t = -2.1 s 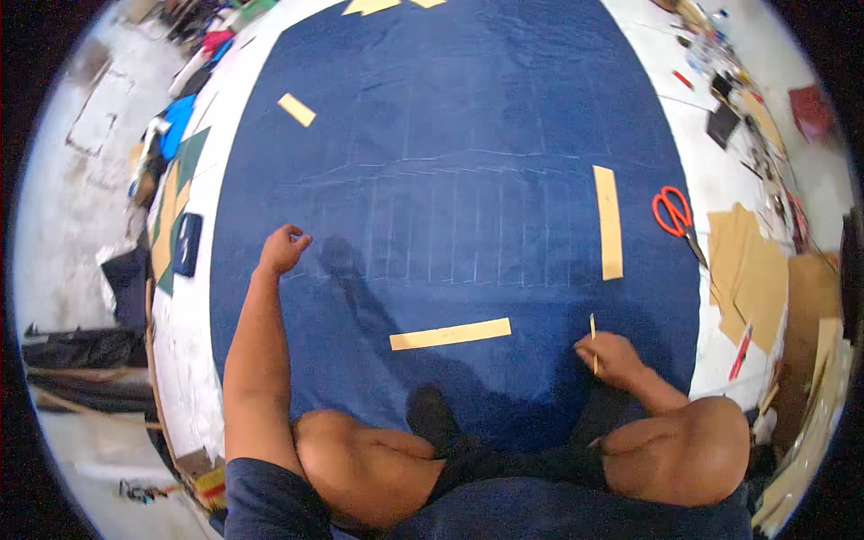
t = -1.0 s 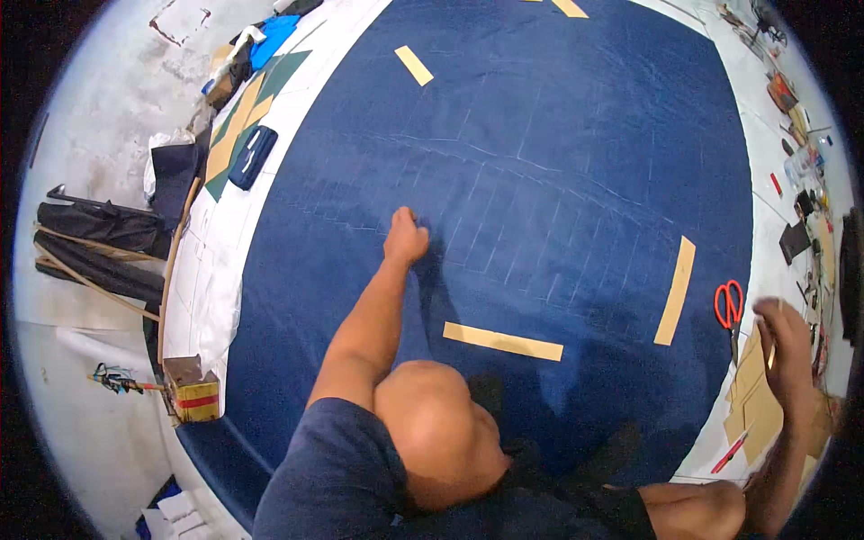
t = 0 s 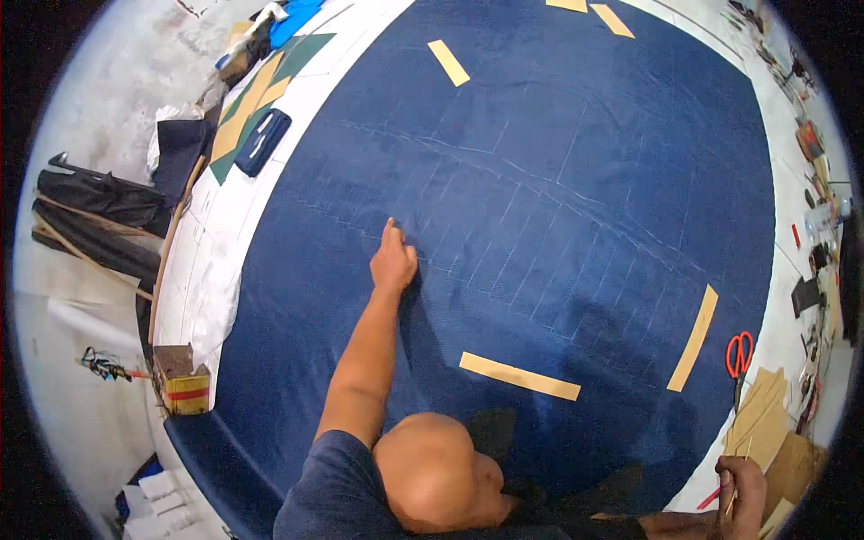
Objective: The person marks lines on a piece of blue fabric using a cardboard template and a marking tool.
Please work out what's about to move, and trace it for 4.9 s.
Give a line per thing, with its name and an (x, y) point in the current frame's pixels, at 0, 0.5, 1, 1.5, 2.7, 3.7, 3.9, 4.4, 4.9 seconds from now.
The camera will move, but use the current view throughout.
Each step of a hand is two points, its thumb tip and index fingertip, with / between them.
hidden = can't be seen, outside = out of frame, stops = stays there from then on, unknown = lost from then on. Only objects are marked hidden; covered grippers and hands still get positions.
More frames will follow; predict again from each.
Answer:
thin yellowish marking stick: (737, 483) (739, 489) (743, 484) (745, 490) (746, 494) (743, 500) (745, 503) (741, 506) (713, 513)
left hand: (403, 243)/(398, 234) (390, 243)/(395, 224) (399, 254)/(405, 229) (418, 260)/(427, 236) (462, 287)/(466, 280) (500, 318)/(508, 309) (516, 329)/(524, 322) (531, 340)/(540, 332) (552, 350)/(564, 341)
right hand: (724, 479)/(724, 464) (727, 482)/(724, 467) (730, 485)/(719, 475) (731, 488)/(732, 476) (729, 495)/(732, 484) (725, 506)/(733, 486) (722, 510)/(732, 489) (717, 513)/(728, 492) (685, 529)/(699, 504)

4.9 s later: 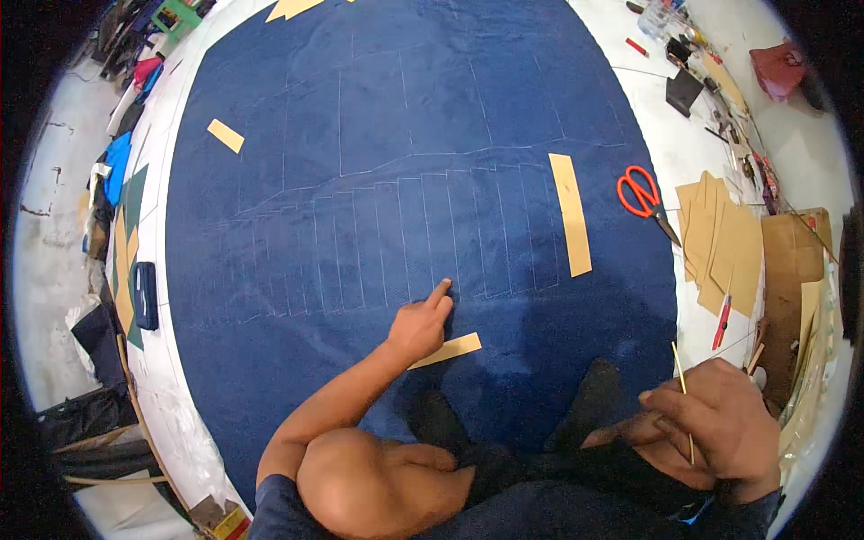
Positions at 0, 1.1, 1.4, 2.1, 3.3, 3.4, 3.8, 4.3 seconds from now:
orange-handled scissors: (649, 207) (649, 207) (649, 207) (649, 207) (650, 330) (656, 326) stops
thin yellowish marking stick: (684, 401) (602, 458) (603, 458) hidden (656, 344) (653, 338) (577, 269) (574, 269)
left hand: (436, 316)/(441, 302) (475, 323)/(484, 307) (488, 317)/(500, 301) (510, 304)/(521, 290) (525, 241)/(522, 215) (538, 236)/(536, 202) (546, 251)/(544, 211) (544, 233)/(542, 188)
right hand: (658, 434)/(653, 402) (610, 481)/(594, 462) (616, 479)/(592, 457) (705, 416)/(695, 376) (644, 337)/(651, 325) (639, 327)/(648, 316) (564, 271)/(565, 256) (559, 275)/(561, 260)

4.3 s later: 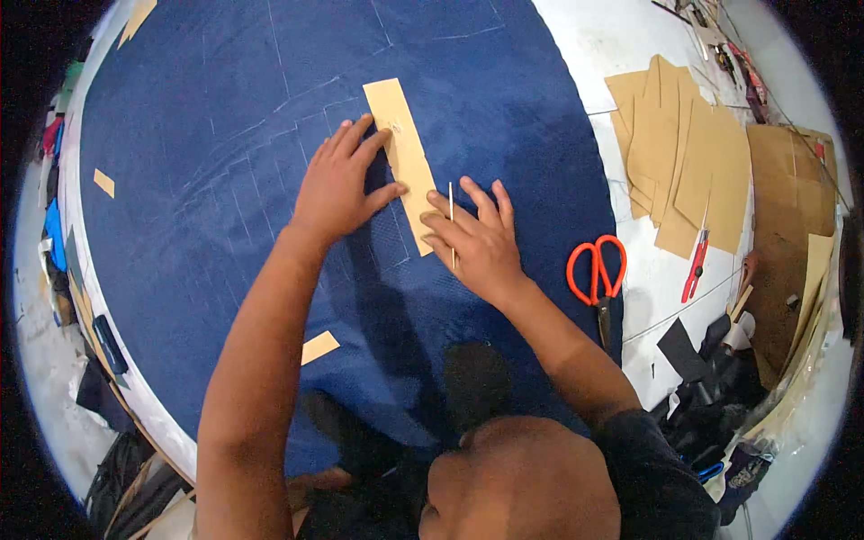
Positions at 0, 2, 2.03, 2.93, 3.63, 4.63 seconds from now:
thin yellowish marking stick: (452, 224) (450, 232) (450, 232) (450, 232) (453, 233) (434, 107)
left hand: (400, 182)/(383, 124) (392, 196)/(376, 125) (392, 196)/(376, 125) (396, 201)/(374, 123) (399, 203)/(376, 123) (406, 204)/(382, 116)
right hand: (430, 236)/(429, 216) (428, 244)/(428, 226) (428, 244)/(428, 226) (428, 244)/(429, 228) (431, 244)/(430, 227) (422, 107)/(416, 102)

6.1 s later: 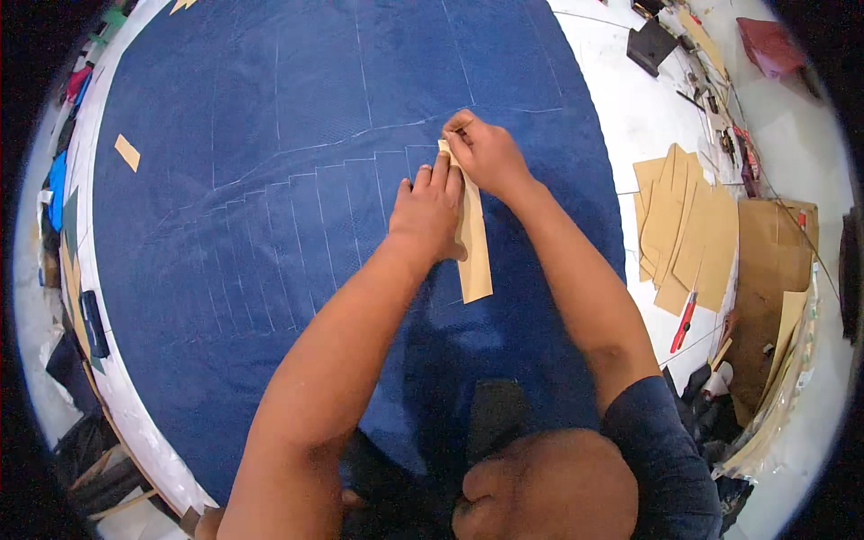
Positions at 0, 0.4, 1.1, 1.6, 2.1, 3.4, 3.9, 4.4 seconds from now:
thin yellowish marking stick: (456, 132) (462, 137) (485, 138) hidden hidden (478, 290) (514, 252) (500, 228)
left hand: (456, 252)/(451, 162) (455, 251)/(457, 160) (453, 254)/(462, 161) (452, 255)/(461, 159) (451, 255)/(461, 158) (450, 267)/(458, 227) (458, 272)/(459, 229) (458, 269)/(471, 216)
right hand: (451, 128)/(453, 124) (461, 134)/(464, 130) (478, 137)/(480, 133) (478, 184)/(480, 177) (487, 250)/(484, 239) (472, 290)/(470, 271) (500, 253)/(498, 240) (493, 226)/(495, 217)

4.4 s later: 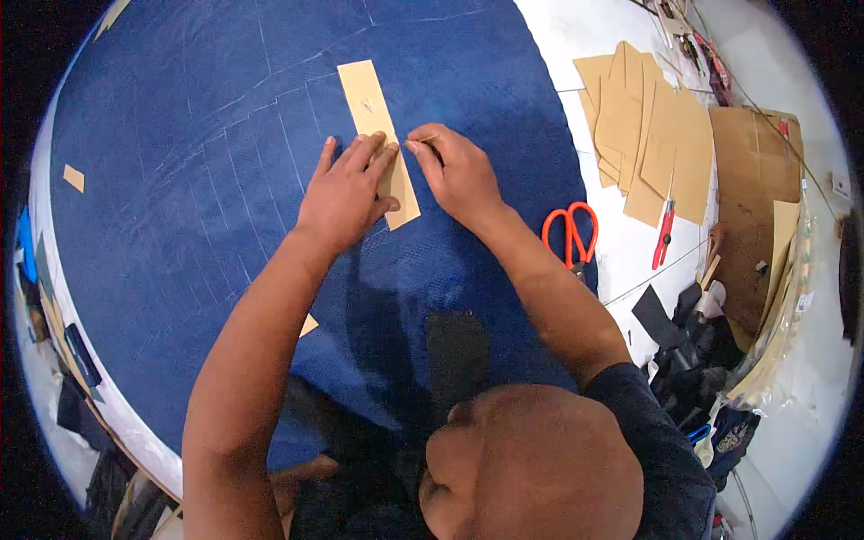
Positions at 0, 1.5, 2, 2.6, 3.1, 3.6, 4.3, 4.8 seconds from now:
long tan cardboard template strip: (379, 143) (385, 145) (384, 144) (383, 144) (381, 144) (379, 145) (413, 138) (414, 135)
thin yellowish marking stick: (423, 143) (404, 221) (405, 222) (416, 226) (439, 212) (481, 205) (459, 201) (458, 199)
right hand: (413, 142)/(416, 133) (398, 222)/(400, 212) (400, 228)/(400, 215) (409, 230)/(411, 216) (428, 217)/(432, 209) (465, 203)/(461, 195) (443, 210)/(444, 196) (444, 207)/(443, 193)

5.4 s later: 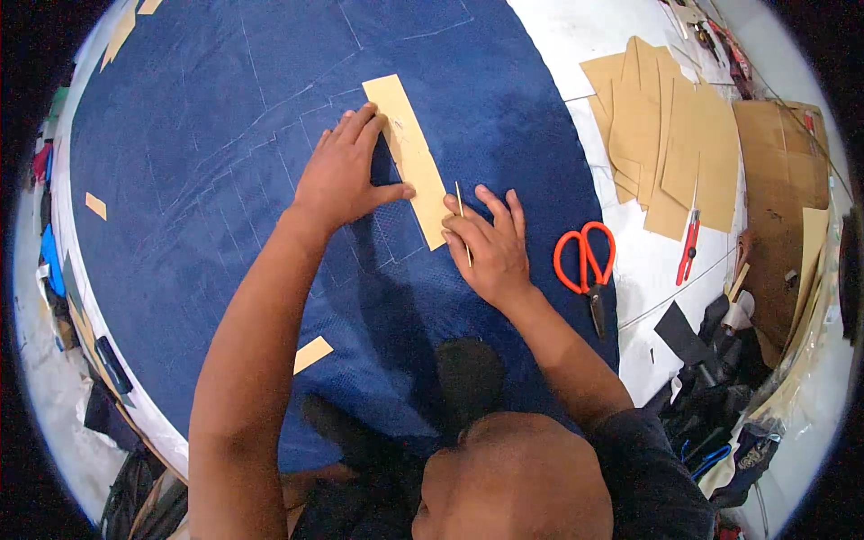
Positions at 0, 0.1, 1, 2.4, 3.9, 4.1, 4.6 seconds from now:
thin yellowish marking stick: (463, 224) (462, 225) (462, 224) (368, 67) (406, 57) (409, 56) hidden
left hand: (403, 181)/(377, 110) (404, 185)/(378, 110) (406, 192)/(380, 109) (406, 194)/(384, 113) (402, 193)/(398, 96) stops
right hand: (449, 233)/(449, 219) (447, 234)/(448, 221) (447, 235)/(448, 220) (358, 67)/(361, 62) (396, 59)/(396, 54) (398, 60)/(401, 54) (406, 101)/(406, 91)

